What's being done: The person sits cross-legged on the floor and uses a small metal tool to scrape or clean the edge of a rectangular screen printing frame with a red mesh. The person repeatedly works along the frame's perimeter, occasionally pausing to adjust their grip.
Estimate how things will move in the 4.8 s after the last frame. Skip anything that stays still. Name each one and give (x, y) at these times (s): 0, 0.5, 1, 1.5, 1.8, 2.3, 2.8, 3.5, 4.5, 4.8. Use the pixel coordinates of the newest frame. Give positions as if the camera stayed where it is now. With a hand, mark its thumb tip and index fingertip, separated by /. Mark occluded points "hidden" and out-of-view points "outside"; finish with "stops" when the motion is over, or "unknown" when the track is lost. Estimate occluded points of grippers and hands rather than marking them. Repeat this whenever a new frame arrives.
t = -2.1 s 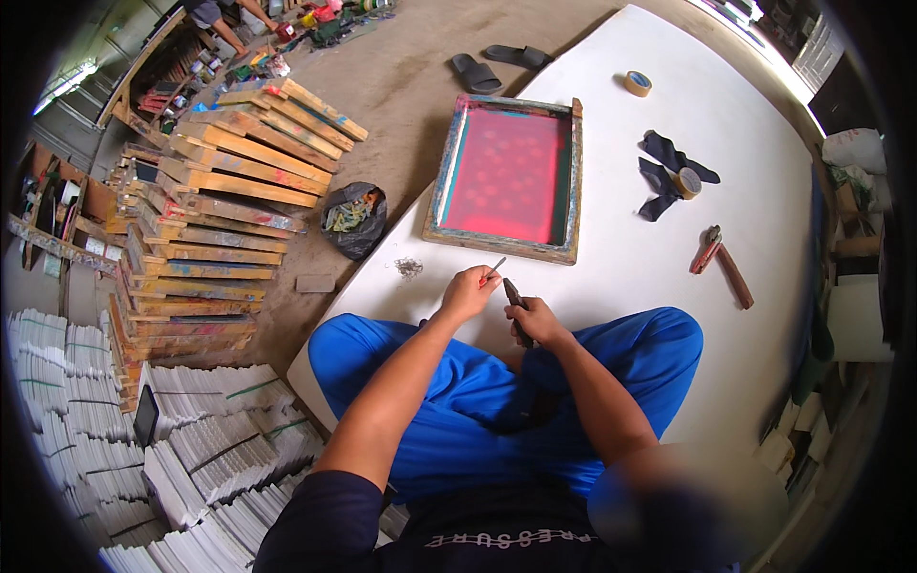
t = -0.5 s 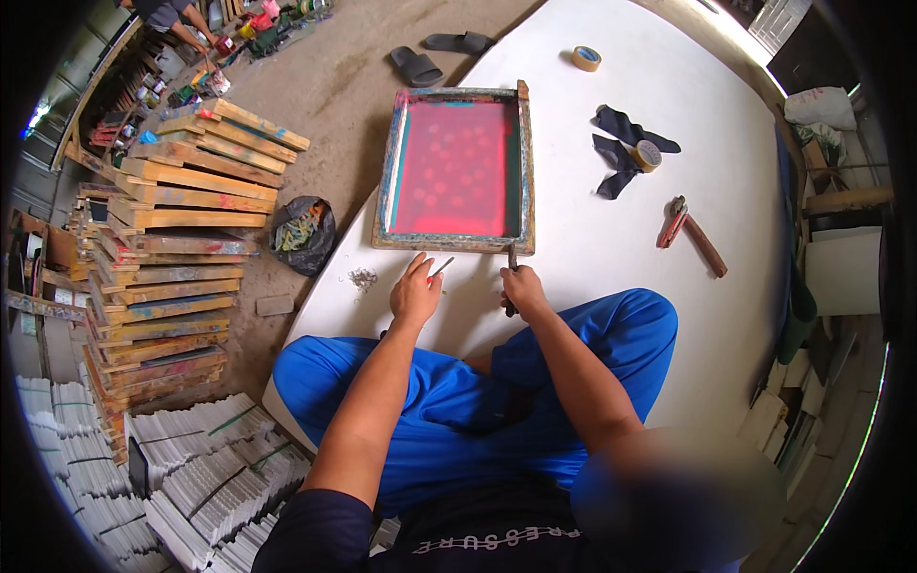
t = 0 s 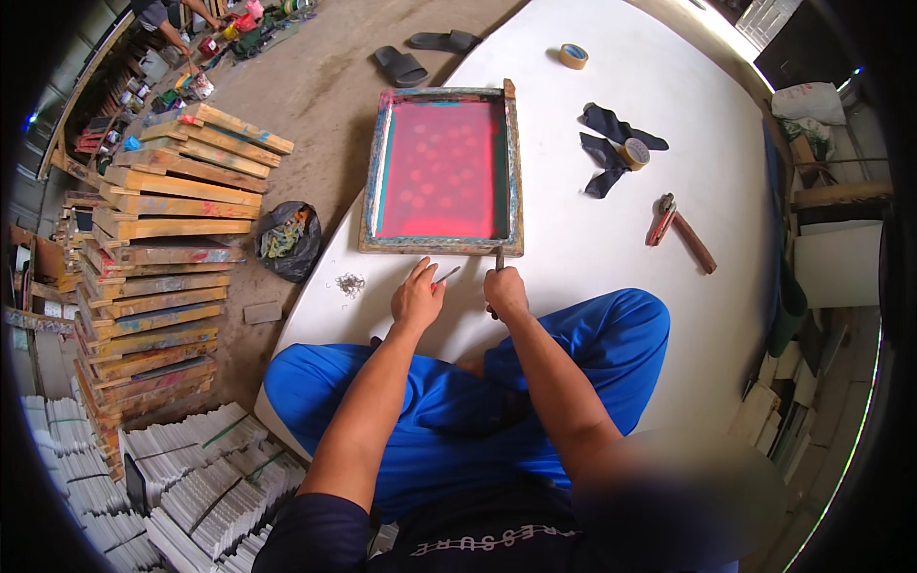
dark metal pliers: (499, 281) (502, 281) (499, 284) (466, 313) (472, 304) (504, 279) (502, 278) (504, 279) (492, 292) (460, 310)
small red-handled screwdriver: (441, 279) (436, 277) (424, 276) (433, 275) (374, 270) (368, 267) (401, 266) (405, 265) (411, 269) (428, 271)
left hand: (442, 282)/(435, 266) (440, 280)/(431, 266) (433, 280)/(422, 272) (444, 279)/(438, 281) (386, 268)/(381, 276) (380, 261)/(375, 275) (412, 260)/(406, 274) (417, 257)/(410, 273) (428, 268)/(424, 268) (438, 275)/(435, 277)
right hand: (494, 274)/(493, 288) (496, 273)/(494, 286) (492, 274)/(489, 283) (457, 314)/(453, 315) (463, 300)/(461, 303) (496, 267)/(496, 280) (493, 268)/(494, 279) (496, 275)/(495, 280) (481, 283)/(477, 291) (449, 305)/(445, 313)

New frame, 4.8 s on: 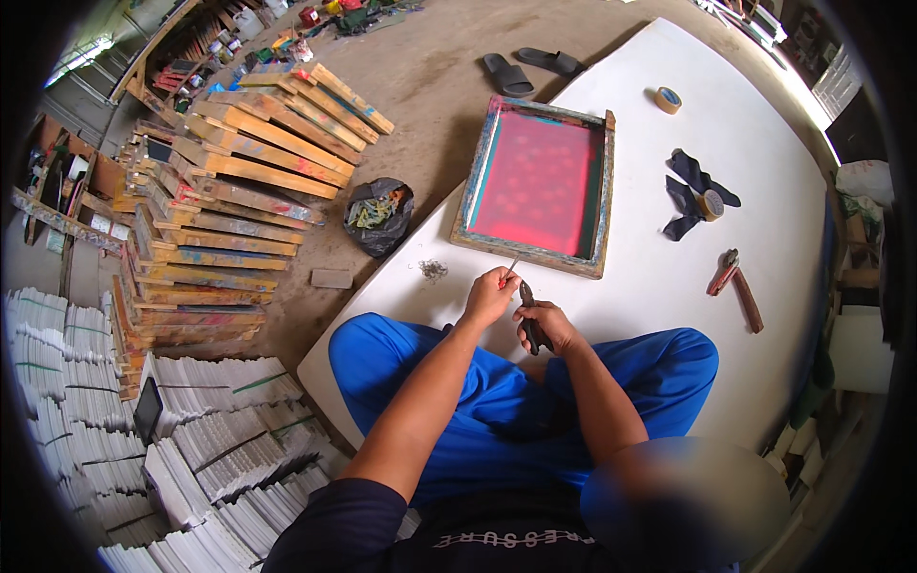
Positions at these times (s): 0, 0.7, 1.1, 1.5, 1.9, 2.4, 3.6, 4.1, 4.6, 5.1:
dark metal pliers: (532, 317) (552, 301) (575, 297) (576, 297) (580, 296) (576, 298) (549, 309) (579, 296) stops
small red-handled screwdriver: (509, 274) (409, 264) (488, 269) (497, 271) (502, 270) (502, 270) (412, 268) (446, 257) (451, 253) (460, 255)
left hand: (518, 280)/(514, 282) (427, 262)/(424, 275) (496, 271)/(486, 264) (504, 270)/(495, 266) (510, 271)/(501, 266) (512, 270)/(503, 266) (433, 263)/(430, 276) (460, 251)/(455, 261) (466, 249)/(463, 262) (474, 249)/(468, 260)
right hand: (523, 310)/(517, 317) (546, 299)/(545, 293) (569, 286)/(567, 292) (569, 283)/(568, 289) (573, 288)/(569, 293) (569, 288)/(567, 295) (543, 297)/(540, 304) (573, 282)/(569, 293) (573, 287)/(570, 294) (572, 291)/(569, 294)

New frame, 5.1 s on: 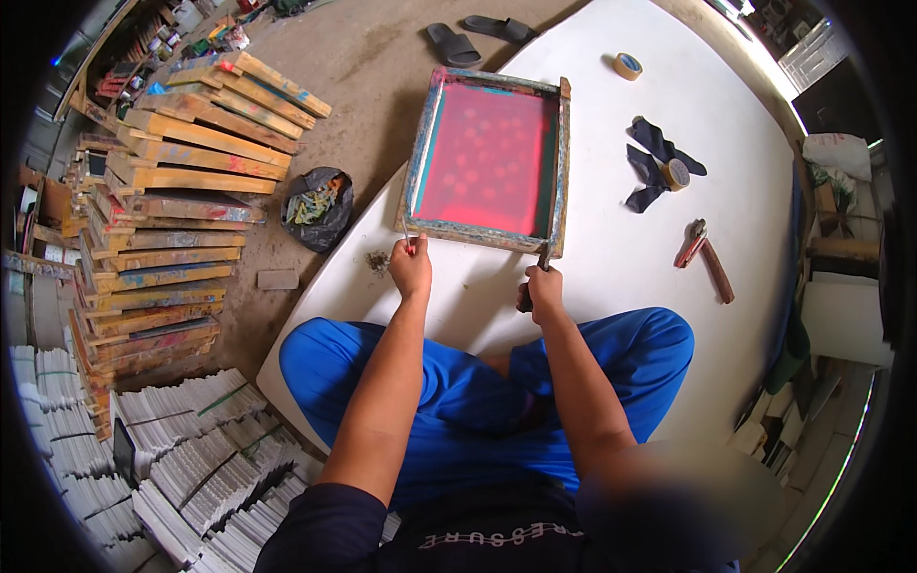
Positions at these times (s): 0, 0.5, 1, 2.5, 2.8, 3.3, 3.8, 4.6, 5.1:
dark metal pliers: (536, 276) (534, 274) (551, 274) (540, 275) (545, 274) (550, 273) (537, 275) (466, 295) (513, 283)
small red-handled screwdriver: (408, 241) (407, 244) (419, 243) (450, 254) (465, 259) (470, 258) (464, 252) (418, 248) (374, 243)
left hand: (423, 234)/(418, 246) (423, 237)/(419, 249) (433, 238)/(429, 247) (459, 257)/(445, 238) (468, 264)/(457, 240) (470, 263)/(458, 240) (473, 260)/(462, 249) (437, 248)/(436, 257) (394, 240)/(393, 247)
right hand: (531, 271)/(528, 274) (529, 268)/(533, 270) (545, 272)/(549, 274) (533, 263)/(534, 274) (537, 262)/(539, 272) (546, 269)/(546, 281) (525, 274)/(531, 280) (455, 297)/(457, 298) (503, 273)/(506, 286)

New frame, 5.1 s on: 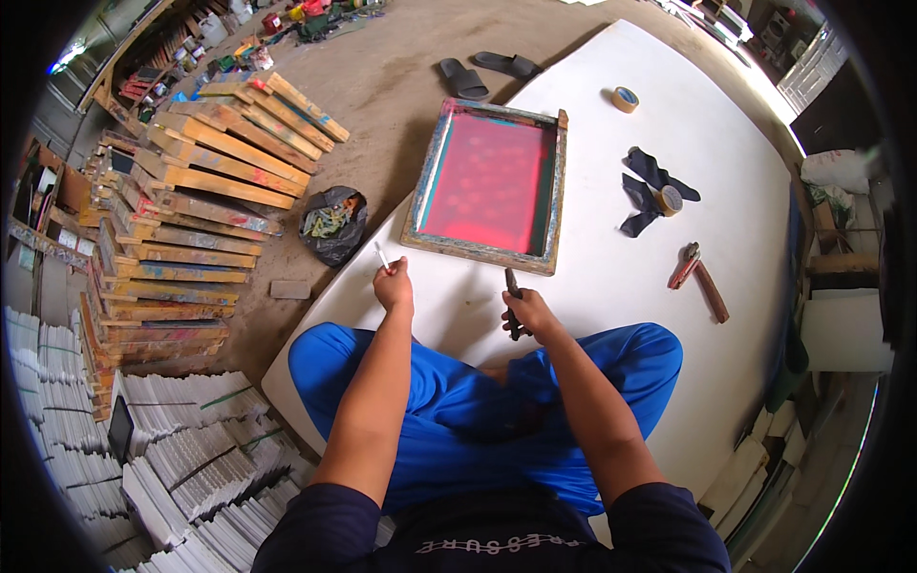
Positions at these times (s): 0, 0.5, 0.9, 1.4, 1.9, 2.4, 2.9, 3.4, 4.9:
dark metal pliers: (513, 302) (525, 297) (522, 295) (519, 295) (520, 295) (529, 291) (529, 295) (536, 294) (540, 283)
small red-handled screwdriver: (384, 261) (459, 274) (463, 273) (470, 276) stops
left hand: (403, 259)/(402, 266) (462, 278)/(454, 264) (466, 279)/(458, 266) (472, 282)/(464, 270) (475, 282)/(467, 270) (474, 282)/(466, 270) (473, 283)/(465, 273) (476, 284)/(468, 275) (475, 286)/(466, 280)
right hand: (504, 292)/(506, 306) (518, 285)/(518, 298) (514, 284)/(514, 295) (511, 286)/(511, 293) (514, 285)/(512, 295) (527, 288)/(530, 297) (521, 286)/(521, 294) (528, 285)/(527, 289) (540, 285)/(544, 286)

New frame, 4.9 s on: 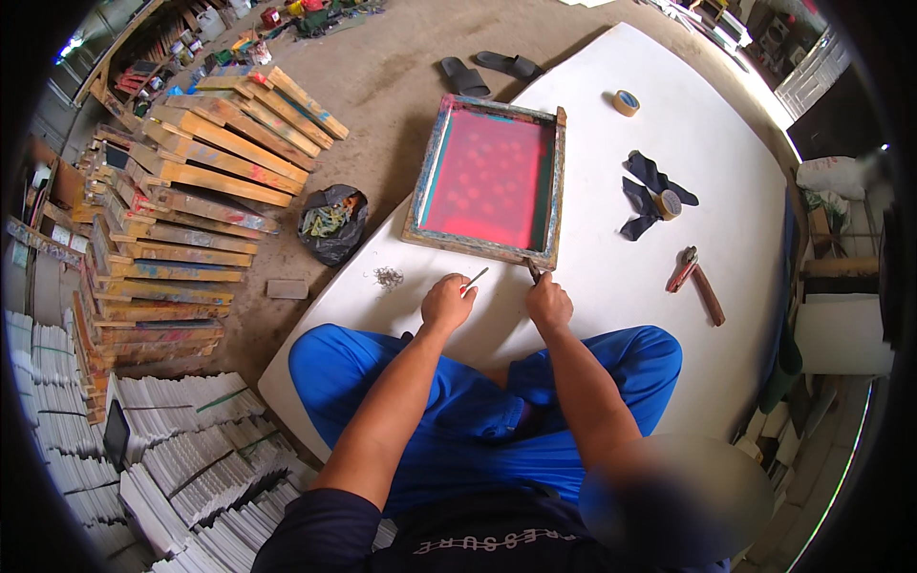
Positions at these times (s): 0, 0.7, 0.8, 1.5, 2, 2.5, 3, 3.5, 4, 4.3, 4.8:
dark metal pliers: (540, 285) (547, 289) (548, 288) (537, 285) (542, 288) (552, 281) (555, 277) (555, 278) (537, 286) (498, 298) (492, 312)
small red-handled screwdriver: (473, 281) (475, 283) (475, 284) (480, 283) (479, 281) (477, 284) (475, 284) (477, 283) (472, 275) (454, 266) (383, 267)
left hand: (476, 287)/(466, 282) (478, 289)/(469, 284) (478, 290)/(470, 284) (483, 290)/(474, 285) (480, 290)/(471, 287) (481, 290)/(472, 285) (483, 290)/(473, 287) (484, 289)/(474, 285) (482, 283)/(474, 279) (474, 274)/(477, 277) (409, 268)/(407, 277)
right hand: (540, 287)/(544, 288) (532, 282)/(540, 292) (532, 277)/(540, 287) (532, 283)/(537, 291) (530, 285)/(534, 295) (544, 281)/(551, 288) (553, 278)/(556, 284) (549, 278)/(556, 278) (532, 285)/(541, 283) (491, 302)/(502, 297) (484, 314)/(487, 313)

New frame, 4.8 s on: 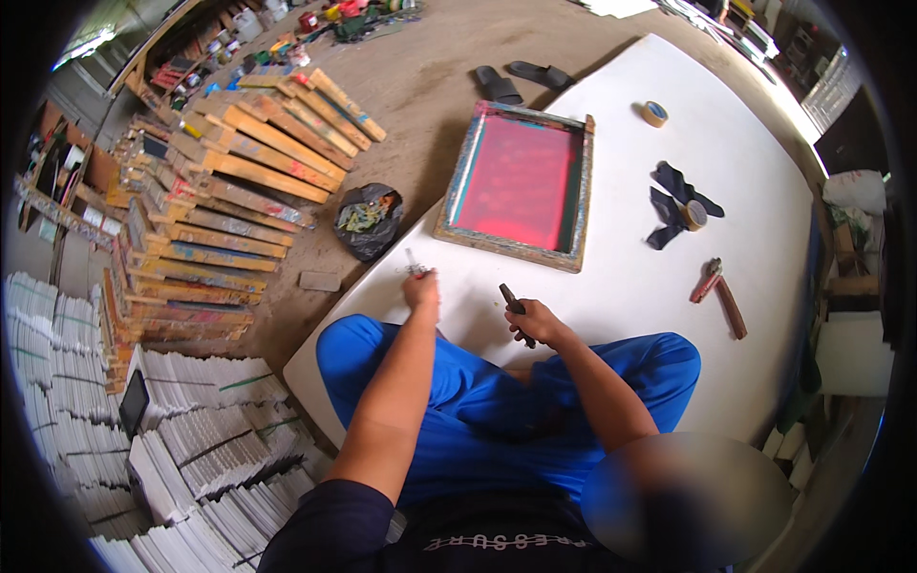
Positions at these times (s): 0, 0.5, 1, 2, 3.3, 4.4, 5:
wooden screen printing frame with red mesh: (519, 183) (521, 181) (537, 215) (545, 223) stops
dark metal pliers: (517, 314) (571, 270) (580, 309) (551, 339) (556, 335) (552, 335) (553, 343)
small red-handled screwdriver: (414, 265) (474, 256) (492, 292) (509, 305) (524, 306) stops
left hand: (438, 268)/(436, 276) (478, 264)/(469, 235) (491, 306)/(490, 269) (504, 314)/(506, 283) (523, 309)/(520, 290) stops
right hand: (509, 315)/(512, 315) (559, 261)/(564, 251) (570, 303)/(575, 303) (550, 323)/(544, 329) (553, 320)/(544, 325) (547, 323)/(541, 328) (554, 328)/(544, 337)

